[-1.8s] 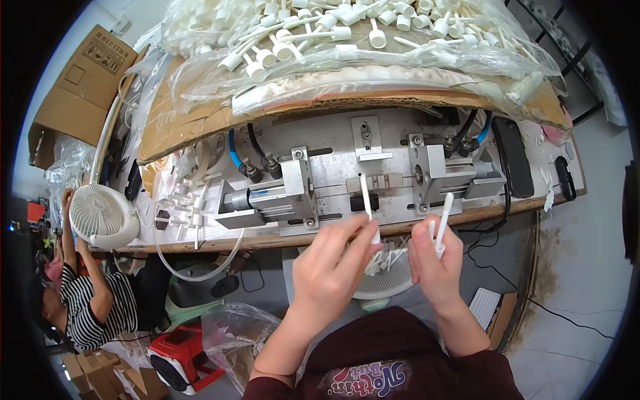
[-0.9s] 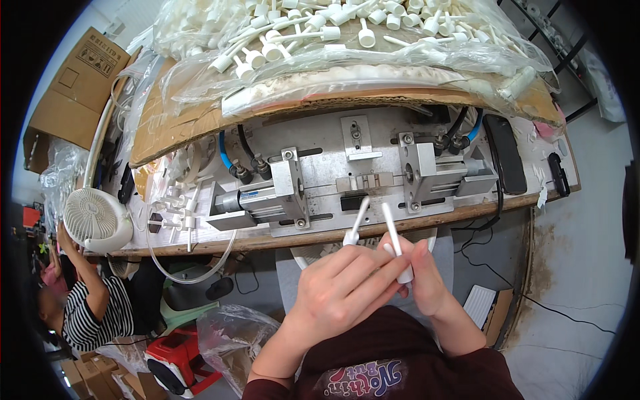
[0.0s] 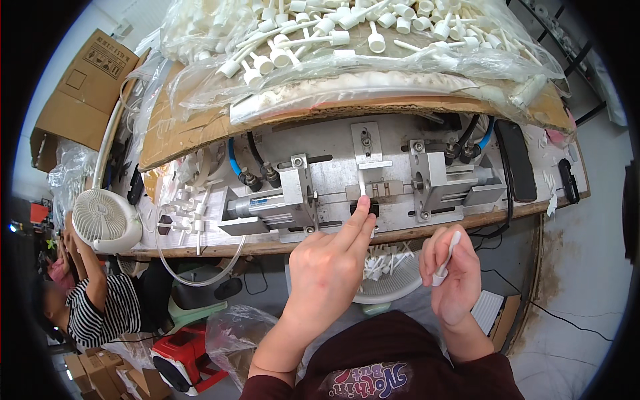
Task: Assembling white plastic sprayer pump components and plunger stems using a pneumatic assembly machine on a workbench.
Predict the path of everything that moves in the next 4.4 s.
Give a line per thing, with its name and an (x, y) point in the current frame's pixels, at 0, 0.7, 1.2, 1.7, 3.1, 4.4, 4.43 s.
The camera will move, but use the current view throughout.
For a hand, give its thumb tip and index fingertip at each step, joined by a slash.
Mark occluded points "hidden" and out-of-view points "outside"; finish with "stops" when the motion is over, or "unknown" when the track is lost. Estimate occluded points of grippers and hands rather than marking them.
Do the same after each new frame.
white plastic pump stem: (446, 259) (358, 216) (363, 184) (361, 183) hidden hidden hidden
white plastic pump stem: hidden hidden hidden hidden (445, 255) (362, 190) (363, 189)
white plastic pump stem: hidden hidden hidden hidden (429, 275) (436, 262) (437, 262)
left hand: (359, 244)/(367, 221) (365, 255)/(361, 232) (367, 240)/(369, 220) stops
right hand: (462, 239)/(433, 253) (384, 45)/(364, 13) (332, 37)/(302, 31) outside (441, 208)/(435, 253) (465, 207)/(438, 249) (466, 208)/(438, 249)

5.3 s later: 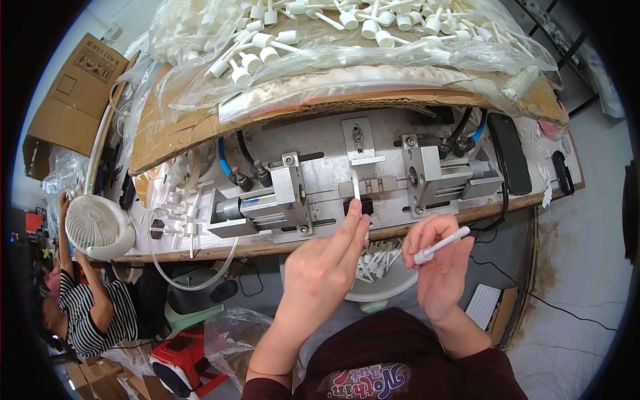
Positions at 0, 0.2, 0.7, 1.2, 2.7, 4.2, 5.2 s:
white plastic pump stem: (356, 190) (357, 188) (358, 208) hidden hidden hidden hidden
white plastic pump stem: (440, 245) (441, 255) (413, 227) (360, 199) hidden hidden hidden
white plastic pump stem: hidden hidden hidden hidden (415, 203) (357, 188) hidden
white plastic pump stem: hidden hidden hidden hidden (413, 169) (425, 260) (358, 210)
left hand: (353, 243)/(362, 221) (356, 239)/(361, 217) (387, 282)/(400, 255) (360, 250)/(364, 225) (366, 260)/(363, 232) (362, 237)/(362, 217) (357, 253)/(362, 231)
right hand: (466, 235)/(424, 240) (462, 246)/(421, 255) (403, 210)/(397, 212) (408, 12)/(359, 1) (403, 218)/(387, 208) (424, 236)/(431, 213) (224, 75)/(276, 45)

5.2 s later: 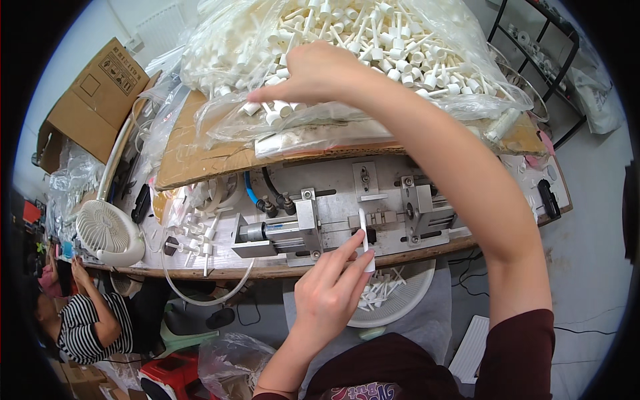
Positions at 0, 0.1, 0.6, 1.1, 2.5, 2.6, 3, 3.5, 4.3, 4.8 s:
white plastic pump stem: (365, 238) (370, 236) (365, 217) (365, 216) hidden hidden hidden hidden hidden hidden
white plastic pump stem: hidden hidden hidden hidden (413, 233) (406, 238) (370, 245) (366, 218) (365, 220) (367, 230)
white plastic pump stem: hidden hidden hidden hidden (428, 249) (424, 249) (407, 258) (415, 266) (423, 264) (397, 243)
white plastic pump stem: hidden hidden hidden hidden (445, 253) (440, 256) (427, 252) (434, 255) (444, 264) (424, 305)
left hand: (363, 274)/(368, 255) (367, 273)/(372, 254) (366, 263)/(370, 246) (359, 266)/(369, 242) (372, 267)/(371, 243) (394, 286)/(392, 259) (376, 284)/(380, 264) (365, 263)/(370, 245) (366, 263)/(372, 244) (403, 311)/(399, 280)
right hand: (258, 112)/(301, 91) (264, 121)/(304, 94) (341, 88)/(339, 78) (419, 72)/(408, 59) (421, 243)/(418, 254) (414, 249)/(413, 256) (410, 249)/(397, 260) (420, 249)/(408, 275) (422, 256)/(412, 232) (394, 293)/(385, 257)

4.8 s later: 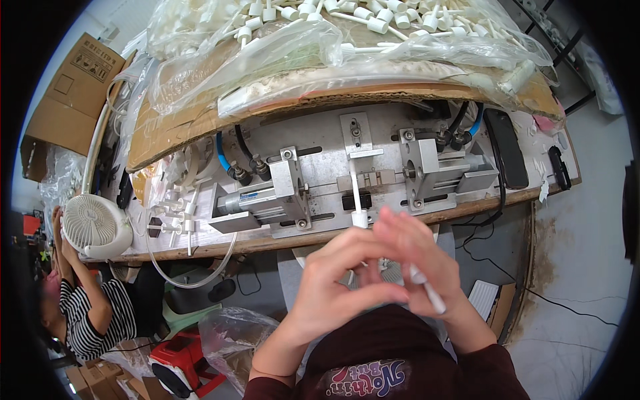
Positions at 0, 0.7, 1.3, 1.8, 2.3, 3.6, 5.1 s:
white plastic pump stem: (395, 210) (356, 180) (356, 217) hidden hidden hidden hidden
white plastic pump stem: (428, 288) (454, 247) (398, 222) (357, 184) (357, 179) hidden hidden
white plastic pump stem: hidden hidden (367, 47) (358, 55) (395, 112) (357, 198) hidden
clear plastic bag of white pump parts: (336, 30) (336, 30) (336, 30) (336, 30) (336, 30) (336, 30) outside
left hand: (403, 293)/(397, 256) (362, 232)/(360, 210) (386, 276)/(390, 255) (368, 232)/(369, 212) (364, 232)/(365, 210) (353, 143)/(334, 115) (302, 47)/(288, 15)
right hand: (392, 270)/(379, 229) (448, 244)/(427, 222) (378, 208)/(375, 205) (323, 66)/(358, 60) (389, 164)/(395, 124) (390, 169)/(389, 154) (336, 41)/outside

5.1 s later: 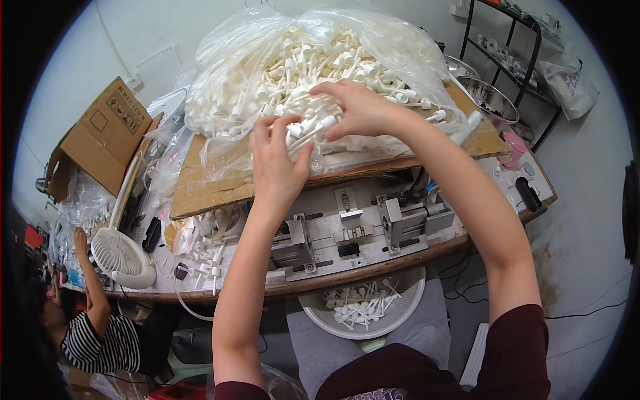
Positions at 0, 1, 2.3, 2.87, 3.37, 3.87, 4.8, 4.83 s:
white plastic pump stem: hidden (371, 114) (348, 238) (351, 244) hidden hidden hidden hidden
white plastic pump stem: hidden hidden (318, 137) (326, 172) (349, 239) (348, 230) hidden hidden
white plastic pump stem: hidden hidden hidden hidden hidden hidden (351, 253) (349, 266)
white plastic pump stem: hidden hidden hidden hidden hidden hidden (352, 214) (348, 229)
white plastic pump stem: hidden hidden hidden hidden hidden hidden (402, 215) (397, 228)
clear plastic bag of white pump parts: (320, 85) (322, 115) stops
left hand: (308, 141)/(299, 118) (341, 256)/(343, 234) (308, 142)/(310, 127) (334, 199)/(324, 175) (354, 276)/(354, 257) (355, 272)/(356, 255) (358, 297)/(337, 242) (358, 301)/(343, 250)
right hand: (330, 135)/(319, 92) (383, 115)/(384, 111) (366, 274)/(364, 265) (356, 256)/(360, 240) (359, 131)/(357, 117) (373, 133)/(376, 118) (366, 217)/(365, 206) (360, 242)/(358, 232)

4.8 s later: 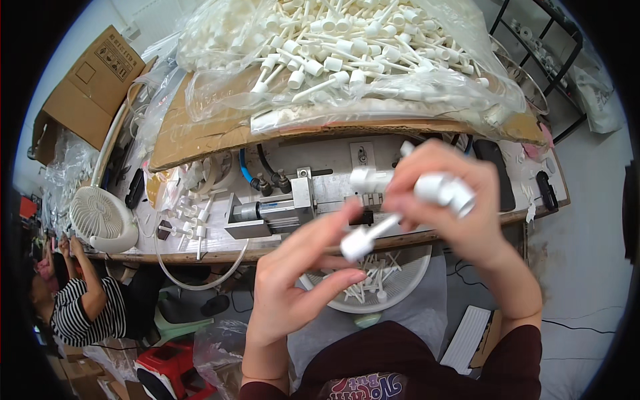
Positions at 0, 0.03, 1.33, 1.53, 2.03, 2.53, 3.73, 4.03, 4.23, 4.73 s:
white plastic pump stem: (372, 235) (365, 250) (364, 221) hidden hidden hidden hidden hidden hidden hidden
white plastic pump stem: (378, 180) (369, 199) (389, 237) (364, 226) (357, 195) (357, 194) hidden hidden hidden hidden
white plastic pump stem: (445, 192) (435, 208) (422, 247) (424, 227) (436, 221) (397, 207) (363, 234) (370, 284) (379, 282) hidden
left hand: (368, 286)/(350, 214) (369, 291)/(359, 226) (381, 279)/(378, 236) (360, 264)/(359, 230) (357, 242)/(361, 224) (358, 244)/(359, 225) (329, 257)/(326, 238) (327, 261)/(327, 245) (326, 265)/(326, 253) (334, 272)/(330, 271)
right hand: (397, 187)/(396, 172) (384, 220)/(382, 206) (392, 258)/(386, 225) (382, 245)/(389, 205) (405, 254)/(426, 216) (398, 242)/(400, 223) (370, 267)/(374, 253) (375, 309)/(377, 294) (379, 299)/(381, 288) (374, 300)/(374, 283)

